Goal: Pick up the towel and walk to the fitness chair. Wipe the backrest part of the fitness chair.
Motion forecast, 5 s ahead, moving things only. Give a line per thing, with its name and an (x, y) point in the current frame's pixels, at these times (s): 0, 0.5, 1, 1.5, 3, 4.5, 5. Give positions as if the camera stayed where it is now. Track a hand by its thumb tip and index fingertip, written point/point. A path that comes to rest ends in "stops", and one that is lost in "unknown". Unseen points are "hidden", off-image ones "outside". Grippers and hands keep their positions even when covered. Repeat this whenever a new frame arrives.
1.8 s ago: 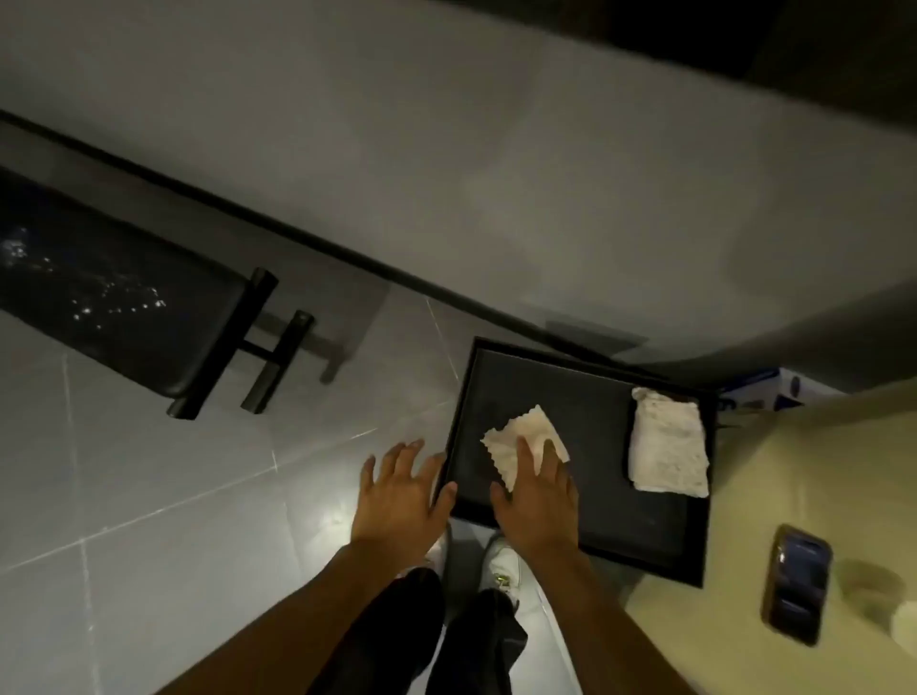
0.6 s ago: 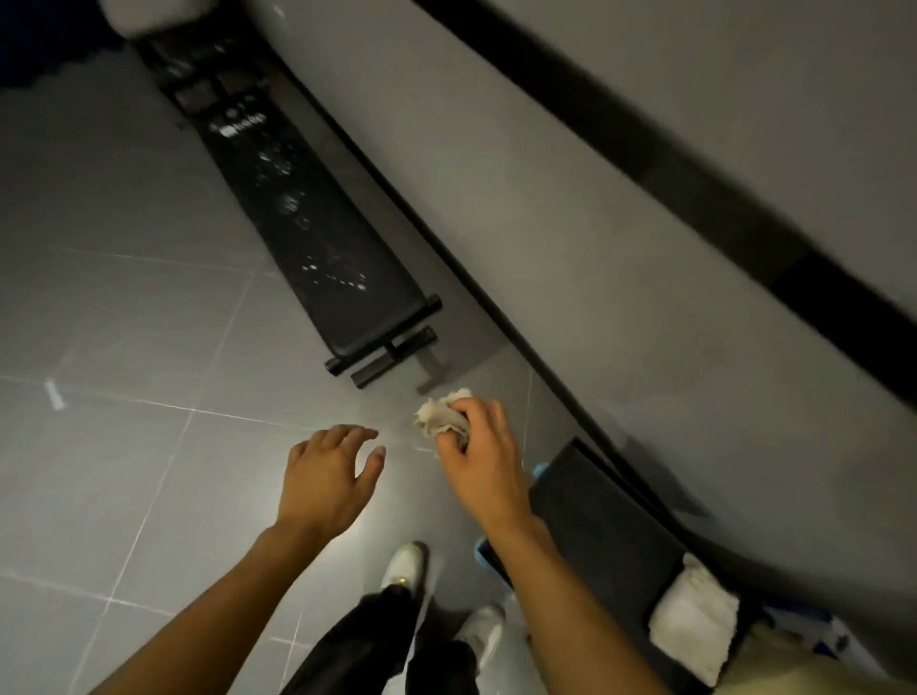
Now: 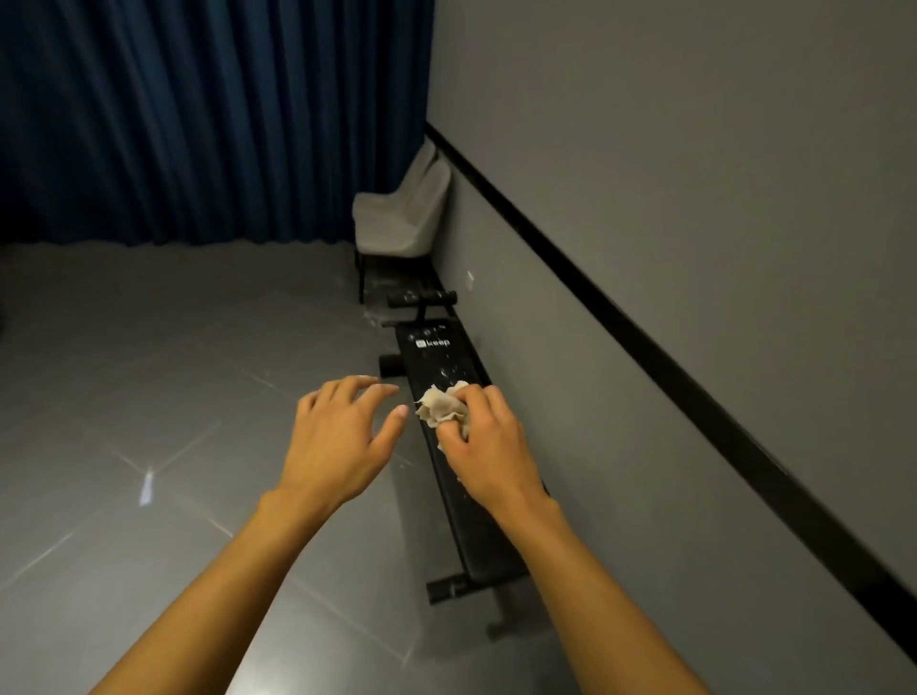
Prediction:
small white cloth with zigzag edges: (443, 407) (380, 313) (383, 249) (373, 244) (413, 298) (401, 297) (401, 298)
left hand: (400, 407)/(392, 390) (355, 305)/(354, 299) (349, 243)/(347, 245) (349, 243)/(351, 248) (393, 299)/(401, 291) stops
right hand: (447, 417)/(449, 403) (377, 316)/(385, 307) (382, 251)/(389, 246) (370, 244)/(378, 242) (409, 297)/(414, 294) (398, 298)/(400, 294) (398, 296)/(401, 292)

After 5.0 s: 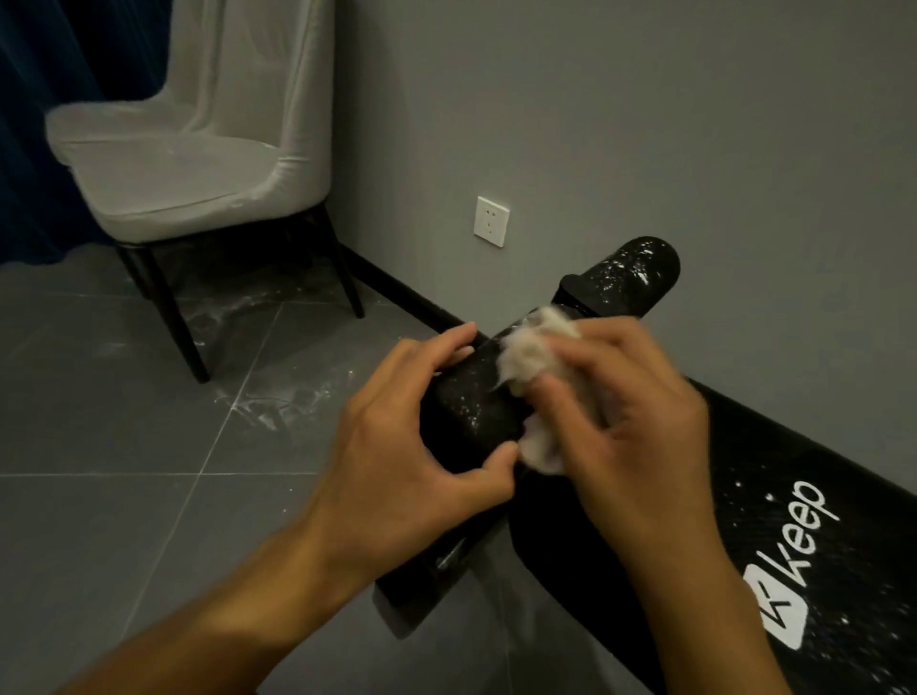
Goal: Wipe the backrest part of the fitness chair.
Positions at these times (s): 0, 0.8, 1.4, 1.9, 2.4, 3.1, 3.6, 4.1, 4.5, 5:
small white cloth with zigzag edges: (542, 380) (519, 445) (561, 352) (513, 294) (431, 341) (488, 329) (476, 356) (613, 297) (618, 309) (627, 297)
left hand: (516, 451)/(477, 324) (503, 470)/(455, 335) (504, 468)/(454, 337) (508, 468)/(449, 349) (496, 469)/(431, 366) (490, 456)/(440, 363) (500, 463)/(454, 371) (525, 312)/(532, 281) (556, 346)/(559, 277) (541, 350)/(548, 307)
right hand: (534, 376)/(529, 335) (488, 448)/(481, 408) (555, 334)/(547, 310) (511, 291)/(505, 310) (421, 348)/(417, 349) (477, 355)/(460, 326) (478, 384)/(453, 352) (605, 292)/(593, 264) (609, 299)/(593, 280) (614, 301)/(599, 282)

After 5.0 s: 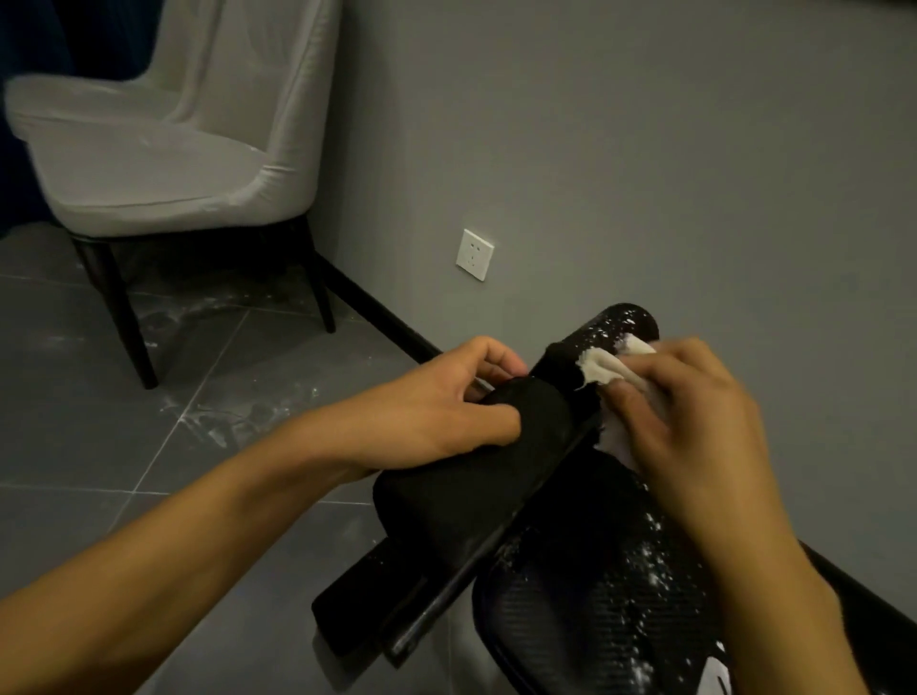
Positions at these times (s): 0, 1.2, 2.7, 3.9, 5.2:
small white cloth with zigzag edges: (613, 375) (640, 392) (627, 355) (623, 326) hidden
left hand: (525, 422)/(534, 376) (593, 405)/(608, 338) (583, 396)/(602, 340) (572, 406)/(601, 348) (577, 391)/(598, 344)
right hand: (601, 378)/(587, 355) (634, 366)/(633, 349) (599, 342)/(589, 331) (634, 337)/(628, 308) (582, 301)/(574, 301)

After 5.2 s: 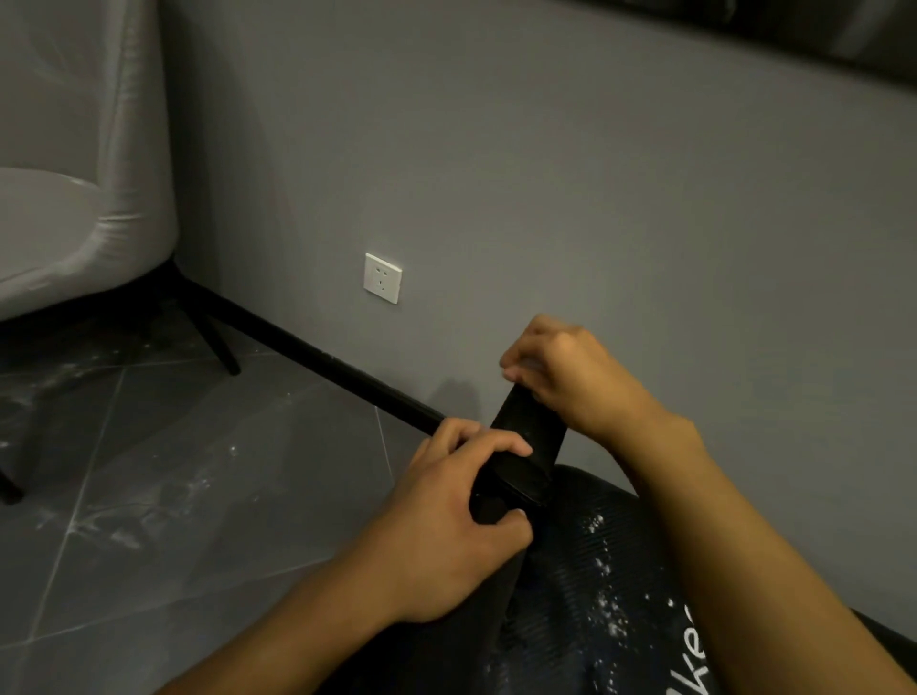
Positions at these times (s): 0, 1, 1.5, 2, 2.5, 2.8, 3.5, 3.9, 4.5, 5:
small white cloth with zigzag edges: hidden (530, 410) (548, 408) (553, 422) (559, 437) (580, 488) (557, 674) (508, 687) (503, 664) outside
left hand: (531, 520)/(541, 455) (533, 518)/(544, 454) (530, 521)/(546, 457) (529, 514)/(553, 458) (530, 518)/(557, 472) (523, 517)/(555, 483) (530, 591)/(573, 559) (520, 584)/(566, 563) (520, 587)/(567, 572) (520, 586)/(565, 575)
right hand: (510, 373)/(502, 369) (508, 417)/(498, 401) (540, 404)/(527, 401) (490, 384)/(478, 387) (540, 433)/(530, 421) (563, 457)/(547, 455) (533, 671)/(525, 637) (498, 673)/(480, 656) (501, 621)/(494, 617) outside/(516, 674)

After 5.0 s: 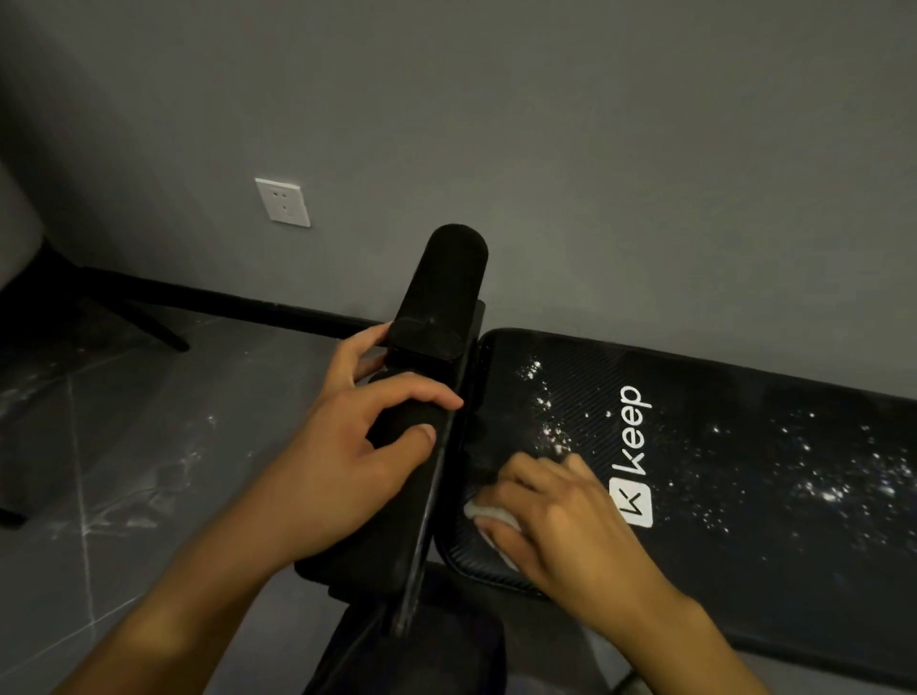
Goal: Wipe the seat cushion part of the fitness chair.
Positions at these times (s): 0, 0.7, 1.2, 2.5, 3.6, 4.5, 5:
small white cloth with zigzag edges: (491, 522) (558, 500) (590, 504) (547, 506) (536, 484) (538, 414) (548, 366)
left hand: (439, 432)/(468, 408) (561, 616)/(566, 548) (541, 553)/(490, 466) (541, 546)/(492, 458) (537, 549)/(489, 461) stops
right hand: (482, 517)/(472, 506) (549, 494)/(545, 487) (580, 516)/(564, 494) (544, 517)/(529, 495) (517, 490)/(506, 476) (526, 416)/(525, 403) (538, 363)/(543, 353)

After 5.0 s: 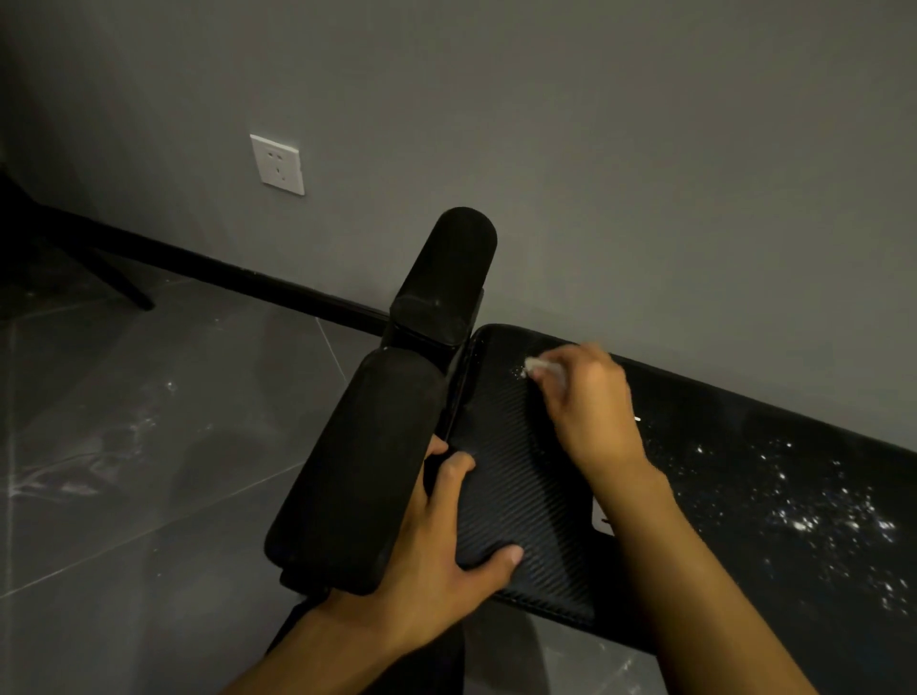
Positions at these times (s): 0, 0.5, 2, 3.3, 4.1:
small white cloth with zigzag edges: (545, 370) (530, 357) (506, 471) (547, 446) (587, 420)
left hand: (517, 555)/(473, 461) (517, 558)/(474, 462) (518, 560)/(472, 471) (552, 469)/(548, 429) (583, 428)/(584, 413)
right hand: (536, 365)/(540, 356) (521, 351)/(524, 345) (499, 470)/(486, 463) (649, 636)/(648, 581) (635, 629)/(646, 587)

